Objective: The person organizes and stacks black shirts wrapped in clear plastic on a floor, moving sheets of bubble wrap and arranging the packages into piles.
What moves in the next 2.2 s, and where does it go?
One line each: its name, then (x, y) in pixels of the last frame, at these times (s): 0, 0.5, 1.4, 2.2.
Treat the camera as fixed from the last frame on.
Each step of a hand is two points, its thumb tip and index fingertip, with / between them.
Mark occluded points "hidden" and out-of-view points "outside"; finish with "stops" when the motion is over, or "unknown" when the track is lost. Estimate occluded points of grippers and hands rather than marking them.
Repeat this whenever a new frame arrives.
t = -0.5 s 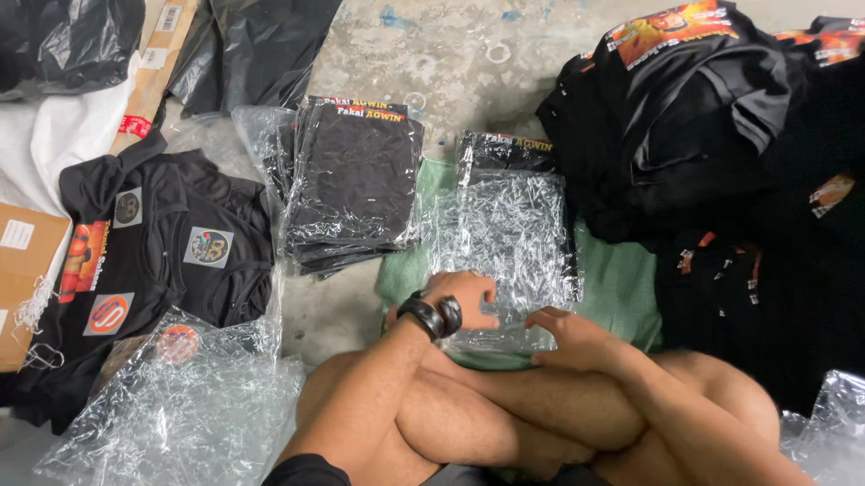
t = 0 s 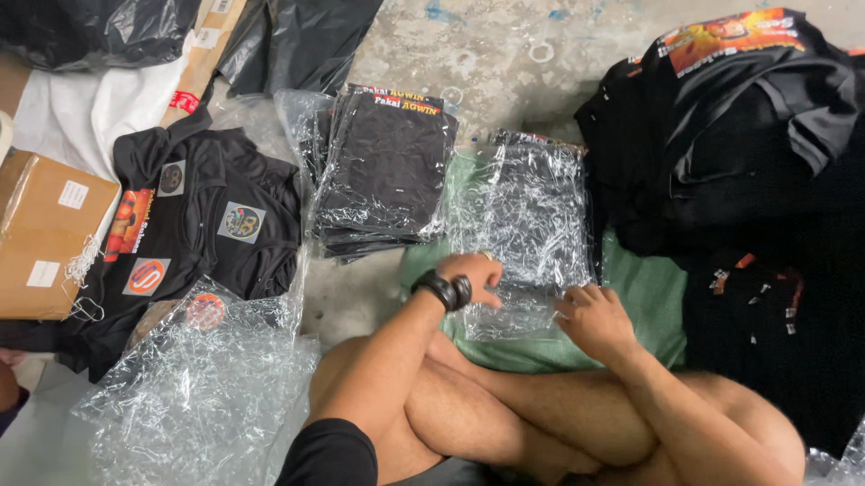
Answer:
clear crinkled plastic bag: (518, 243) (528, 241) (528, 227) hidden
black shirt wrapped in clear plastic: (387, 165) (387, 165) (396, 166) (517, 230)
left hand: (495, 312)/(489, 290) (473, 307)/(464, 289) (377, 179)/(378, 176) (525, 274)/(532, 271)
right hand: (559, 324)/(563, 313) (570, 306)/(590, 289) (559, 303)/(565, 261) (582, 290)/(590, 258)

